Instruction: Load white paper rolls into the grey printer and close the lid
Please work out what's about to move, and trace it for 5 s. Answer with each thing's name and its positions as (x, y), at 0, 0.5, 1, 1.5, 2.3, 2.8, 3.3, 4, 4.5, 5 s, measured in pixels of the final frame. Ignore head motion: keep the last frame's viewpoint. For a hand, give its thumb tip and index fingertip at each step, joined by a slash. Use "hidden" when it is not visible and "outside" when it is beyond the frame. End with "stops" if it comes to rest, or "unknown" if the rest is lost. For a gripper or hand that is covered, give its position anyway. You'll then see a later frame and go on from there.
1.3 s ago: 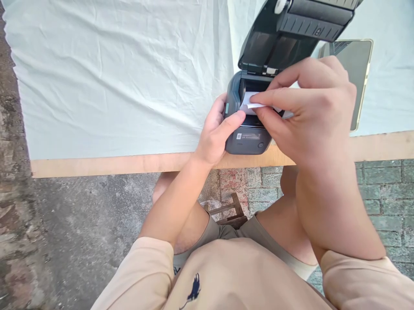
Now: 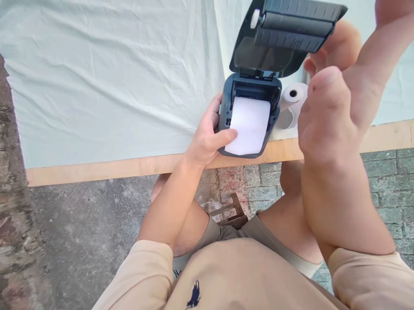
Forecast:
grey label printer: (250, 116) (246, 113) (244, 111) (245, 114) (242, 114) (237, 109) (239, 109) (239, 109) (241, 109) (245, 117)
white paper roll with wide black core: (250, 116) (243, 141) (243, 136) (248, 107) (308, 80) (377, 49) (313, 69) stops
white paper roll with narrow core: (290, 103) (290, 103) (290, 103) (290, 103) (290, 103) (290, 103) (290, 103) (305, 95) hidden (260, 105)
left hand: (241, 126)/(239, 94) (235, 107)/(238, 101) (214, 99)/(231, 102) (214, 93)/(238, 101) (224, 101)/(239, 100) (205, 95)/(231, 95) (210, 97)/(234, 97) (209, 96)/(233, 97) (214, 96)/(235, 97) (233, 104)/(241, 105)

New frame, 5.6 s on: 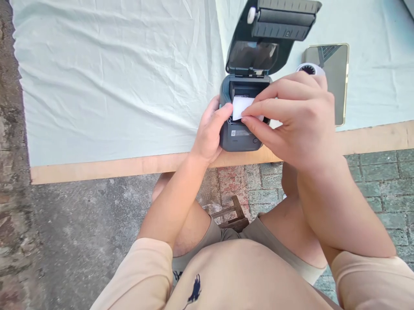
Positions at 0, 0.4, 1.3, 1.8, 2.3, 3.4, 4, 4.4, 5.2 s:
grey label printer: (244, 114) (244, 112) (251, 115) (247, 116) (245, 112) (247, 115) (238, 106) stops
white paper roll with wide black core: (309, 72) (309, 72) (309, 72) (309, 72) (309, 72) (309, 72) (309, 72) (309, 72) (384, 34)
white paper roll with narrow core: (245, 108) (242, 110) (249, 138) (242, 141) (241, 132) (286, 96) (324, 93) (283, 115) (283, 115)
left hand: (230, 99)/(238, 102) (240, 113)/(236, 98) (244, 132)/(241, 95) (230, 106)/(243, 102) (215, 105)/(231, 108) (234, 104)/(242, 99) (217, 97)/(232, 95) (217, 98)/(232, 95) (222, 101)/(232, 92)
right hand: (247, 113)/(246, 121) (249, 125)/(246, 131) (266, 115)/(273, 79) (247, 122)/(268, 68) unknown

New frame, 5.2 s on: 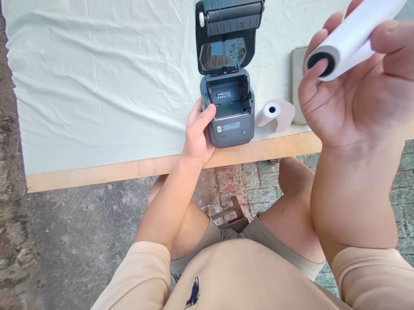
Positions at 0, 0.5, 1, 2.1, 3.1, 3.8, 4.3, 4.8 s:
grey label printer: (228, 108) (232, 114) (232, 112) (242, 118) (236, 116) (237, 118) (242, 122) (230, 111)
white paper roll with wide black core: (353, 36) (242, 103) (229, 112) (242, 142) (236, 136) (238, 115) (247, 120) (258, 101)
left hand: (212, 103)/(222, 94) (223, 108)/(226, 100) (216, 106)/(222, 95) (236, 137)/(231, 89) (210, 105)/(225, 103) (221, 108)/(230, 97) (233, 116)/(238, 96) (206, 101)/(223, 98)
right hand: (350, 46)/outside (250, 111)/(239, 97) (231, 116)/(235, 127) (249, 120)/(252, 81) (249, 120)/(252, 77) (262, 103)/(264, 91) (255, 113)/(241, 105) unknown

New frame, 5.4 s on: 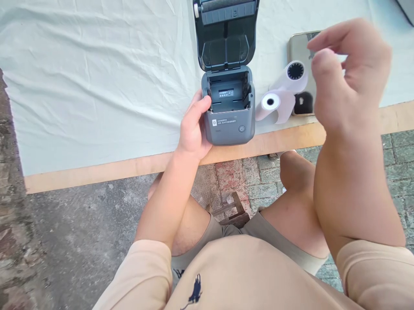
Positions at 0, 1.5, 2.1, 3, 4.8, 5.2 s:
grey label printer: (228, 105) (229, 105) (233, 107) (230, 110) (243, 116) (240, 122)
white paper roll with narrow core: (270, 105) hidden (294, 74) (228, 107) (240, 136) (239, 137)
left hand: (203, 95)/(221, 89) (208, 94)/(221, 88) (217, 98)/(223, 83) (216, 101)/(221, 85) (190, 160)/(201, 153) unknown

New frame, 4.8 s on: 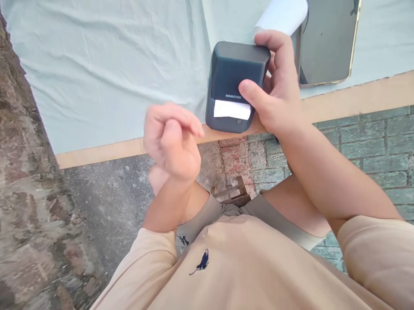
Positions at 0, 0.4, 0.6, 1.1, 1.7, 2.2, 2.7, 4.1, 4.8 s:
grey label printer: (236, 86) (234, 96) (232, 101) (231, 95) (231, 87) (246, 62) (226, 69) (221, 65) (221, 66)
white paper roll with narrow core: (232, 109) (232, 114) (232, 116) (229, 114) (225, 112) (248, 85) (221, 93) outside (393, 1)

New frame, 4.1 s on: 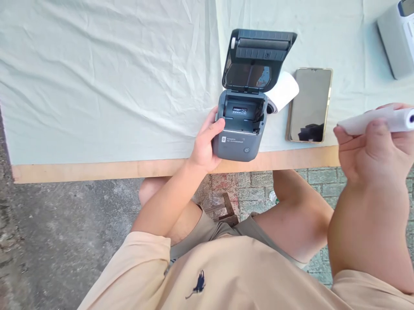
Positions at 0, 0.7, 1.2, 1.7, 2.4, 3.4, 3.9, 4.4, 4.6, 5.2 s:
grey label printer: (240, 124) (239, 125) (241, 122) (242, 119) (242, 119) (242, 119) (234, 126) (237, 137) stops
white paper roll with wide black core: (281, 91) (281, 91) (302, 99) (263, 140) (291, 125) (249, 161) (248, 128) (257, 141) (246, 136) (248, 134)
white paper roll with narrow core: (378, 121) (352, 124) stops
right hand: (366, 125)/(376, 109) (277, 108)/(303, 77) (295, 118)/(323, 79) (267, 165)/(282, 131) (302, 132)/(305, 101) (253, 168)/(256, 144) (255, 129)/(250, 118) (274, 140)/(271, 113) (263, 133)/(253, 125) (251, 140)/(259, 125)

